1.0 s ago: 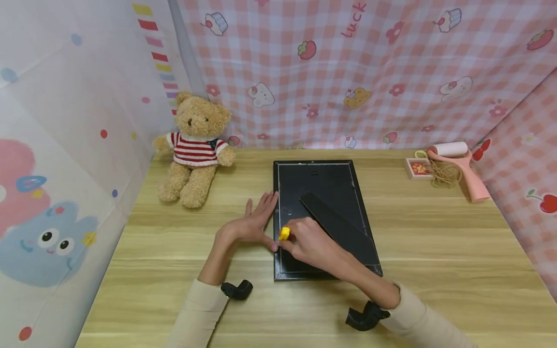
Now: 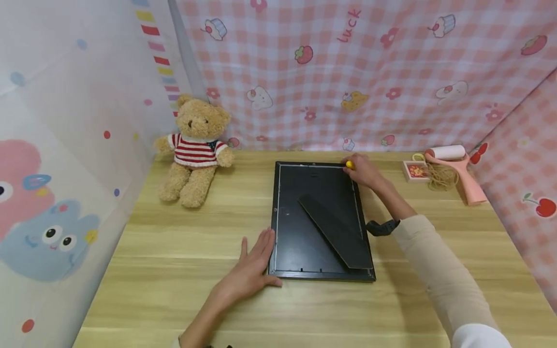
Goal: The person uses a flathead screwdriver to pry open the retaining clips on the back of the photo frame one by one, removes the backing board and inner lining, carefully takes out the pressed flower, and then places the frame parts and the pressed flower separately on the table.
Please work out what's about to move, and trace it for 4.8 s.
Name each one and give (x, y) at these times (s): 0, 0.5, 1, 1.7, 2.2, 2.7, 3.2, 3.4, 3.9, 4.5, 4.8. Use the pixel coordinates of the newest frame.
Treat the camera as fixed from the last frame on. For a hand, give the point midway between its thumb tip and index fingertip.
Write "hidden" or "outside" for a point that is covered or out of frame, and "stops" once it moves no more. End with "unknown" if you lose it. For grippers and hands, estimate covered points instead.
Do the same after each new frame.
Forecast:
yellow-handled screwdriver: (350, 164) (380, 183) (398, 211) (431, 225) (322, 215) (301, 215) (292, 221) (288, 228) (259, 232) (253, 218) (257, 221)
left hand: (277, 252) (248, 219) (253, 207) (272, 216) (272, 226) (276, 229) (278, 229) (277, 230) (277, 233) (278, 229) (280, 230)
right hand: (339, 166) (365, 187) (382, 213) (399, 214) (317, 205) (289, 218) (280, 225) (276, 230) (257, 231) (252, 225) (255, 227)

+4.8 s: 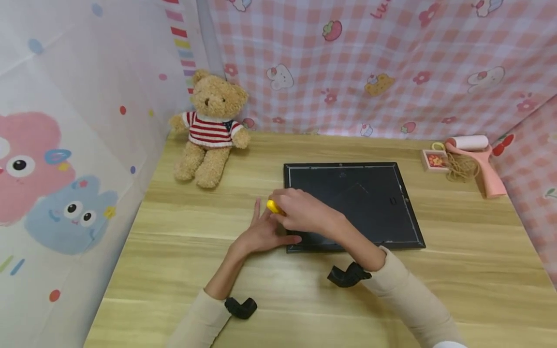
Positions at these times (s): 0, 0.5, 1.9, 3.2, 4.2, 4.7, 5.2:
yellow-handled screwdriver: (274, 207) (282, 205) (315, 197) (318, 213) (303, 205) (325, 199) (324, 197)
right hand: (273, 212) (279, 212) (306, 202) (304, 216) (294, 211) (315, 197) (313, 195)

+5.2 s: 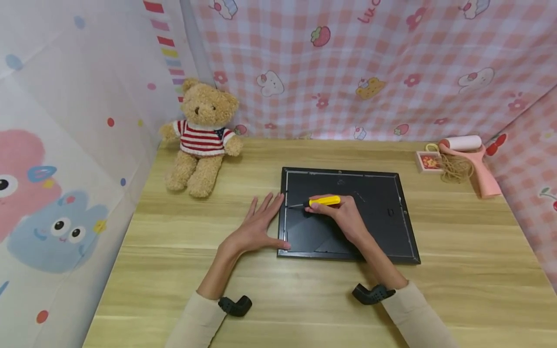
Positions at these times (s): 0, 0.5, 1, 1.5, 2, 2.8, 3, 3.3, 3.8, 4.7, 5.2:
yellow-handled screwdriver: (319, 202) (315, 196) (317, 202) (315, 208) (312, 199) (298, 193) (306, 191) (315, 186) (314, 188) (300, 180) (308, 181)
right hand: (307, 201) (304, 198) (306, 200) (306, 204) (300, 198) (289, 198) (295, 193) (304, 185) (303, 187) (291, 184) (296, 187)

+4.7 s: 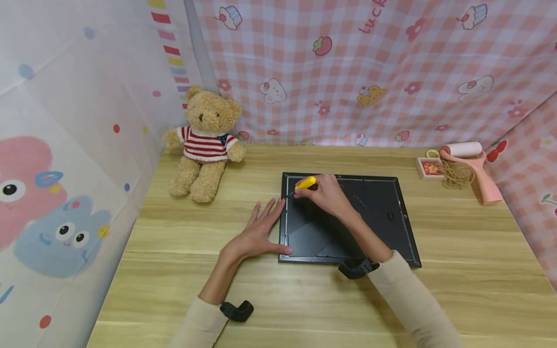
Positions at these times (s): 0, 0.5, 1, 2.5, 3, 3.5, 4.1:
yellow-handled screwdriver: (302, 186) (310, 187) (310, 202) hidden hidden (506, 250) (506, 250)
left hand: (287, 222) (286, 221) (286, 222) (288, 221) (288, 220) (286, 213) (282, 184)
right hand: (294, 189) (298, 192) (298, 205) unknown

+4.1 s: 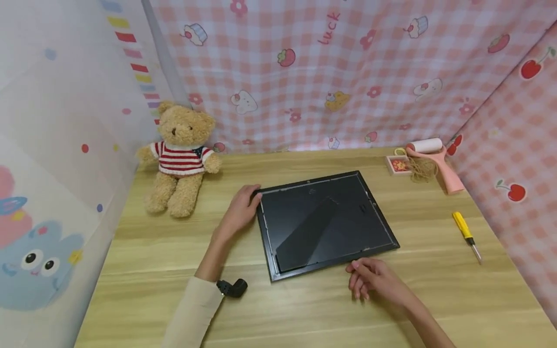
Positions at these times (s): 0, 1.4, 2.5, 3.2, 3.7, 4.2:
black photo frame with white mat: (323, 222) (300, 226) stops
black backing board with stand: (323, 222) (300, 226) (301, 226) (299, 224) (299, 221) (317, 209)
left hand: (261, 191) (255, 238) (258, 219) (260, 225) (259, 221) (273, 207)
right hand: (344, 265) (333, 213) (311, 218) (314, 213) (333, 213) (355, 203)

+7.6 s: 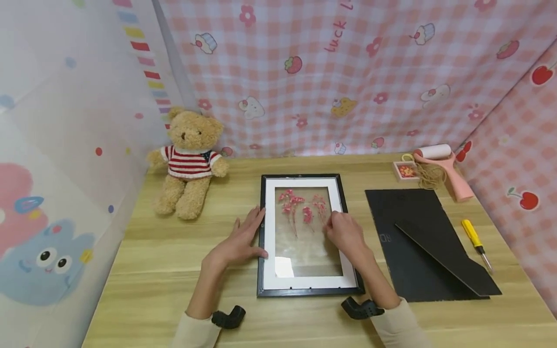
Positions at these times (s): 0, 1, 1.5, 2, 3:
pale pink pressed flower sprig: (320, 210) (360, 179) (379, 167) (378, 167) (374, 168)
right hand: (325, 225) (360, 194) (382, 182) unknown

